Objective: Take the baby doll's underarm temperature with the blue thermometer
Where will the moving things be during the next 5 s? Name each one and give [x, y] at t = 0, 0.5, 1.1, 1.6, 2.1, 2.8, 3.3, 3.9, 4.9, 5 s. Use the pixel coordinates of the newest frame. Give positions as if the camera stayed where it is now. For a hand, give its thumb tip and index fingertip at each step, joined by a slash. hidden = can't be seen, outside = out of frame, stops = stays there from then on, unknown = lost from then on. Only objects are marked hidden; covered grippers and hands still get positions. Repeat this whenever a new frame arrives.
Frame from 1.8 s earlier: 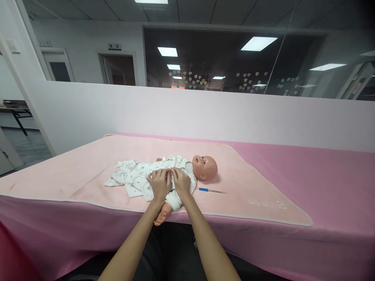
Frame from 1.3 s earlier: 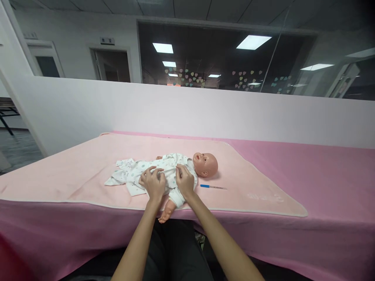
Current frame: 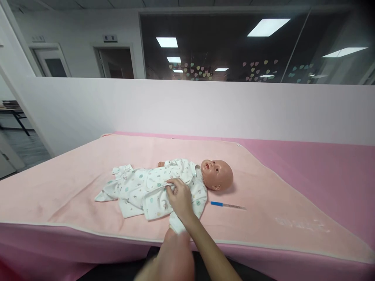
blue-tipped glass thermometer: [228, 205] [228, 205] [226, 207] [223, 177] hidden hidden hidden hidden hidden hidden
right hand: [170, 187]/[165, 184] [175, 189]/[171, 183] [244, 214]/[239, 209] [240, 186]/[236, 183] [190, 163]/[187, 167] [199, 174]/[195, 175] [222, 157]/[218, 162] [225, 162]/[221, 164] [224, 158]/[219, 162] [224, 158]/[218, 161]

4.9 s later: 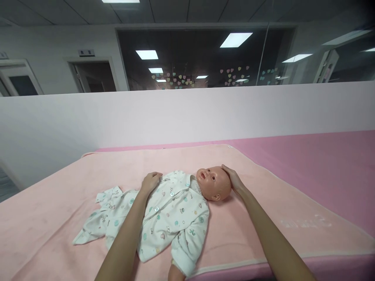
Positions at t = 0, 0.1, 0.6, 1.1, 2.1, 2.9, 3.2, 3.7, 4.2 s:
left hand: [160, 175]/[162, 176] [159, 175]/[163, 177] [164, 173]/[167, 176] [165, 173]/[167, 179] [163, 169]/[166, 170] [229, 174]/[228, 161] [221, 176]/[225, 163] [225, 174]/[219, 162] [225, 173]/[221, 163]

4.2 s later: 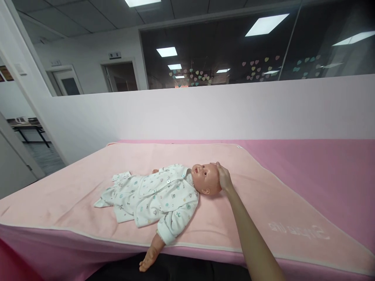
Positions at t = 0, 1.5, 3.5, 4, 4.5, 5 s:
blue-tipped glass thermometer: hidden hidden hidden hidden [181, 165] [204, 207]
left hand: [221, 171]/[220, 161] [187, 165]/[193, 167] [180, 174]/[180, 172] [171, 164]/[174, 163] [173, 165]/[176, 165] [178, 178]/[180, 174]
right hand: [217, 163]/[210, 164] [217, 162]/[212, 163] [206, 173]/[204, 167] [181, 172]/[177, 175] [190, 160]/[188, 164] [220, 198]/[219, 199]

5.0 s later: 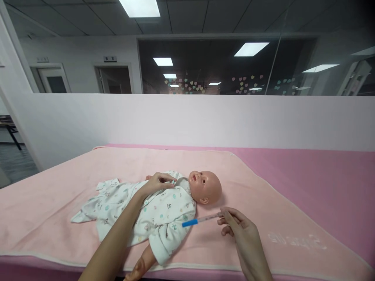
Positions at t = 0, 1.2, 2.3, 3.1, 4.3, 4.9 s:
blue-tipped glass thermometer: [204, 219] [211, 224] stops
right hand: [222, 207]/[219, 209] [179, 188]/[172, 185] [181, 187]/[176, 183] [178, 191]/[174, 186] [180, 185]/[175, 181] [180, 185]/[175, 185]

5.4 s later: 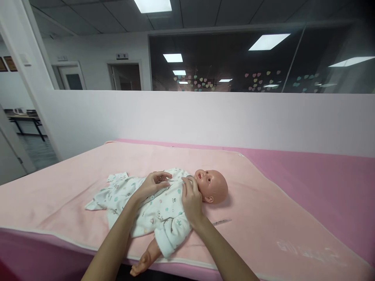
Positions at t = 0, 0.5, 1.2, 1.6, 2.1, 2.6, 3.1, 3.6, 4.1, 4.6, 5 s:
left hand: [171, 185]/[171, 179] [166, 187]/[168, 187] [168, 194]/[169, 191] [167, 193]/[168, 190] [165, 193]/[167, 191] [164, 190]/[167, 189] [165, 190]/[164, 191] [163, 187]/[164, 188] [166, 189]/[168, 190] [161, 195]/[167, 186] [146, 198]/[151, 195]
right hand: [186, 186]/[180, 180] [173, 187]/[170, 189] [172, 189]/[167, 189] [173, 188]/[168, 185] [172, 188]/[167, 187] [171, 188]/[168, 187] [171, 188]/[168, 187] [172, 187]/[168, 186] [172, 187]/[168, 186] [174, 186]/[169, 185] [164, 196]/[155, 192]

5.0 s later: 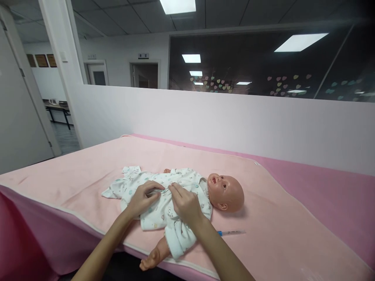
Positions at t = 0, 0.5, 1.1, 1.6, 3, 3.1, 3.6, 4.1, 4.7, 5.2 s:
blue-tipped glass thermometer: [227, 233] [227, 233] [227, 233] [227, 233] [227, 233] [227, 233] [227, 233] [227, 233] [225, 233] [247, 235]
left hand: [158, 193]/[163, 190] [159, 190]/[164, 189] [163, 196]/[166, 193] [161, 195]/[164, 193] [158, 188]/[158, 186] [161, 190]/[162, 189] [163, 192]/[165, 190] [152, 186]/[154, 186] [148, 188]/[152, 183] [148, 187]/[151, 184]
right hand: [176, 193]/[168, 188] [170, 195]/[167, 194] [170, 193]/[166, 193] [170, 190]/[167, 190] [173, 187]/[169, 187] [173, 188]/[169, 188] [174, 188]/[168, 188] [176, 191]/[169, 187] [244, 239]/[238, 232] [266, 215]/[262, 222]

